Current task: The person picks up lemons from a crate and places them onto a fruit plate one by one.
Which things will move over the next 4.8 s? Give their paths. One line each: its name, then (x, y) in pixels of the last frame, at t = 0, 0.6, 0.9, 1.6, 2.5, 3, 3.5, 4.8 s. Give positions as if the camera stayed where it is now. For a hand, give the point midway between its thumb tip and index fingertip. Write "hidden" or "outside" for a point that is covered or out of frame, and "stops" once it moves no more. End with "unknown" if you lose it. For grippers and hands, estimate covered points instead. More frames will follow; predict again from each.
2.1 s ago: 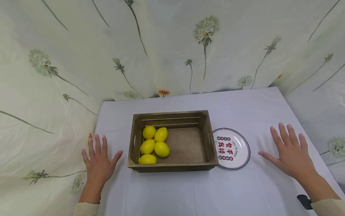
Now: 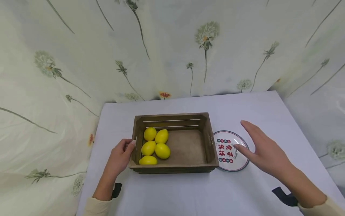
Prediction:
right hand: (242, 134) (226, 125) (218, 123) (196, 119) (173, 129) (168, 135) (166, 138) (170, 153)

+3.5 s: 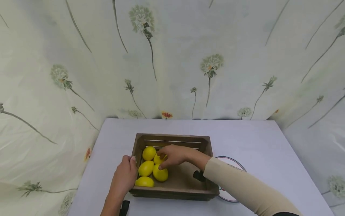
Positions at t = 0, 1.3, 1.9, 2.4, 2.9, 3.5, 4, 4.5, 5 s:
yellow lemon: (161, 173) (158, 176) (158, 175) (158, 174) (156, 176) (157, 173) (162, 170) (164, 169) (168, 167)
right hand: (165, 160) (167, 176) (166, 174) (164, 173) (163, 175) (165, 172) (168, 170) (169, 169) (172, 167)

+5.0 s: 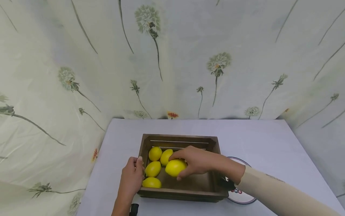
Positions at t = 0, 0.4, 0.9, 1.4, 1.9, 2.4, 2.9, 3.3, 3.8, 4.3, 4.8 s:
yellow lemon: (176, 168) (181, 171) (188, 174) (195, 175) (201, 176) (209, 176) (217, 178) (224, 179) (237, 173) (243, 173) (243, 175)
right hand: (179, 168) (184, 172) (191, 174) (196, 174) (202, 176) (210, 176) (217, 177) (224, 176) (237, 171) (242, 171) (244, 172)

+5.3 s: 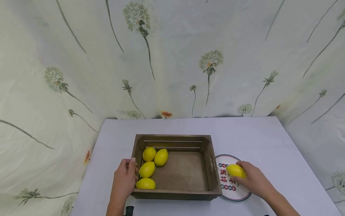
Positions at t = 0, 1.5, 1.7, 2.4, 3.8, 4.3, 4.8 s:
yellow lemon: (237, 172) (235, 173) (234, 173) (228, 172) stops
right hand: (238, 169) (236, 168) (236, 168) (236, 168) (214, 149) (187, 151) (168, 156)

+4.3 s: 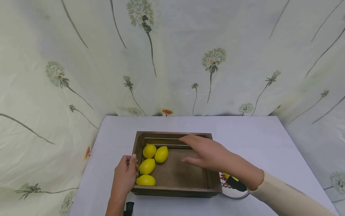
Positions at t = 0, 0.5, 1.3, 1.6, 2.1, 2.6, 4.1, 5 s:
yellow lemon: (161, 155) (161, 155) (161, 156) (162, 157) (163, 160) (162, 161) stops
right hand: (188, 148) (168, 153) (168, 154) (170, 154) (171, 158) (172, 159) (169, 160) (167, 162)

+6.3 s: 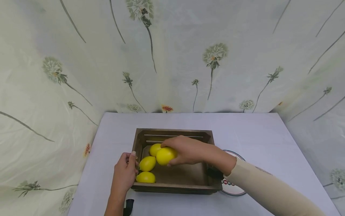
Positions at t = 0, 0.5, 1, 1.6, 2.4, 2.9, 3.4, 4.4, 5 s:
yellow lemon: (166, 156) (172, 158) (179, 159) (189, 162) (209, 166) (217, 167) (223, 167) (232, 170) (230, 179)
right hand: (171, 155) (177, 157) (183, 159) (192, 161) (211, 166) (219, 166) (224, 167) (233, 168) (232, 176)

